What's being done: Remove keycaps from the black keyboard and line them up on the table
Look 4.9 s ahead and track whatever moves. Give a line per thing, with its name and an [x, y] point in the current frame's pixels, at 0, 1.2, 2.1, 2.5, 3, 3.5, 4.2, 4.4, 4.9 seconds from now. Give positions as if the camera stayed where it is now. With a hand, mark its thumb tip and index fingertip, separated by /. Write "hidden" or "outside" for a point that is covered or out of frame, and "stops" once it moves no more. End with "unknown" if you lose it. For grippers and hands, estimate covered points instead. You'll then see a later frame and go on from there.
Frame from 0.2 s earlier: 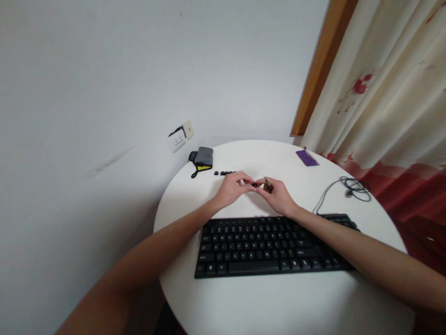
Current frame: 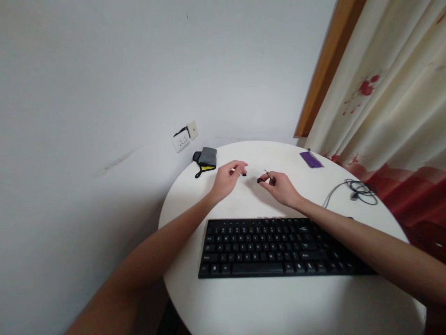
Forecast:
wire keycap puller: [271, 179] [252, 171] [252, 171] [252, 170] [264, 156] [273, 190] [268, 202] [269, 200] [275, 183]
black keycap: [259, 181] [248, 174] stops
left hand: [243, 165]/[248, 167] [218, 152]/[225, 159] [220, 153]/[226, 161] [220, 153]/[227, 161] [215, 151]/[222, 159] [227, 157]/[233, 165] [231, 160]/[236, 168] [232, 160]/[237, 169] [252, 182]/[253, 180]
right hand: [260, 183]/[259, 182] [250, 177]/[249, 176] [250, 177]/[249, 175] [250, 177]/[249, 174] [259, 157]/[255, 162] [264, 191]/[265, 200] [260, 208]/[264, 218] [259, 203]/[263, 219] [266, 178]/[263, 193]

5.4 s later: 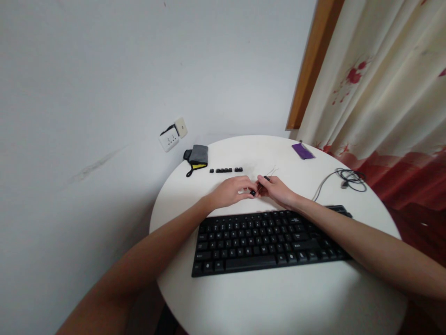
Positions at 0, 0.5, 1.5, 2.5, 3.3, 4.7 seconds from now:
wire keycap puller: [267, 179] [267, 178] [266, 178] [259, 167] [252, 164] [250, 164]
black keycap: [253, 193] [252, 193] [251, 181] [253, 172] [246, 170] [245, 170]
left hand: [254, 197]/[258, 194] [253, 196]/[258, 194] [252, 186]/[253, 181] [218, 154]/[223, 162] stops
right hand: [256, 176]/[254, 189] [255, 176]/[255, 188] [258, 177]/[253, 182] [256, 175]/[255, 173] [248, 172]/[247, 171] [248, 173]/[246, 171]

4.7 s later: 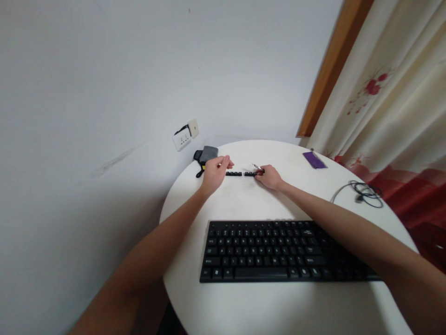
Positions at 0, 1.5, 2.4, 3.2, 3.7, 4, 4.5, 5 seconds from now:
wire keycap puller: [261, 169] [280, 202] [287, 185] stops
black keycap: hidden hidden [274, 201] [267, 196] [268, 196] [269, 197] [269, 200] [267, 191]
left hand: [229, 156]/[233, 166] [242, 163]/[243, 173] [264, 196]/[263, 192] [268, 201]/[267, 196] [269, 201]/[270, 197] [269, 201]/[273, 198] [270, 203]/[274, 201] [269, 195]/[271, 191]
right hand: [257, 178]/[256, 175] [271, 207]/[274, 217] [280, 180]/[274, 191] [275, 185]/[266, 193] [274, 185]/[267, 194] [275, 186]/[268, 196] [275, 187]/[271, 199] [279, 185]/[272, 192]

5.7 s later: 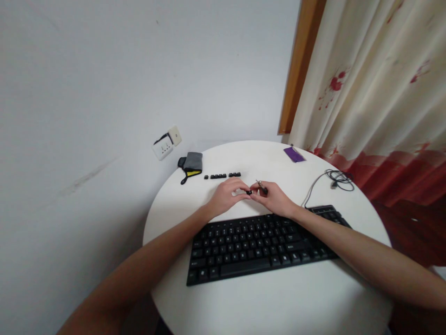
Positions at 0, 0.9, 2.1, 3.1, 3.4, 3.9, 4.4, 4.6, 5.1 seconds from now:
wire keycap puller: [263, 189] [257, 171] [247, 169] [249, 168] [261, 151] [274, 191] [273, 204] [270, 199] [277, 187]
black keycap: [249, 192] [251, 177] [243, 174] stops
left hand: [251, 198]/[250, 193] [217, 163]/[223, 170] [211, 161]/[218, 169] [208, 160]/[216, 169] [202, 158]/[211, 166] [213, 162]/[220, 170] [218, 164]/[223, 173] [218, 164]/[223, 173] [223, 166]/[228, 174]
right hand: [250, 195]/[250, 194] [253, 178]/[251, 177] [245, 177]/[244, 175] [246, 175]/[245, 172] [253, 153]/[250, 157] [266, 193]/[265, 198] [265, 211]/[268, 216] [263, 203]/[267, 212] [266, 186]/[267, 198]

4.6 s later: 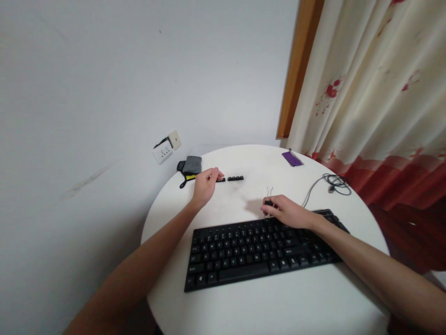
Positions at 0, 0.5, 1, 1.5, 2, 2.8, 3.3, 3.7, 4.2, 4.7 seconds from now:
wire keycap puller: [269, 203] [275, 191] [274, 193] [273, 193] [273, 195] [271, 201] [271, 180] [255, 173] stops
black keycap: hidden [265, 210] [257, 208] [256, 209] [258, 211] [255, 203] [259, 184] [250, 177] stops
left hand: [218, 168]/[222, 177] [223, 171]/[228, 179] [261, 217]/[264, 209] [257, 213]/[263, 211] [259, 215]/[265, 212] [257, 209]/[254, 203] [229, 175]/[236, 179] [205, 164]/[214, 171] stops
right hand: [262, 207]/[266, 217] [265, 190]/[266, 202] [264, 192]/[260, 202] [265, 191]/[260, 203] [262, 194]/[259, 204] [259, 207]/[256, 202] [260, 187]/[260, 185] [252, 180]/[252, 179] stops

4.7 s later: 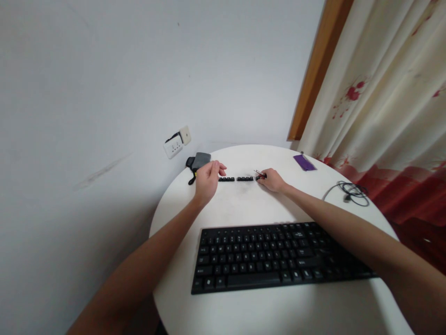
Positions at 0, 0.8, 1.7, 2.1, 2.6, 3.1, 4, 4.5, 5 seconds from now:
wire keycap puller: [262, 174] [263, 174] [294, 200] [294, 205] [287, 206] [286, 202] stops
left hand: [217, 161]/[225, 169] [218, 162]/[225, 170] [231, 168]/[236, 177] [232, 168]/[236, 177] [232, 168]/[236, 177] [234, 169]/[238, 179] [272, 223]/[278, 216] [272, 223]/[278, 220] [275, 226]/[281, 224]
right hand: [259, 181]/[259, 180] [259, 181]/[260, 179] [288, 197]/[282, 206] [287, 210]/[287, 217] [281, 211]/[281, 221] [278, 204]/[281, 219] [282, 196]/[273, 210] [277, 198]/[271, 213] [277, 198]/[273, 216]

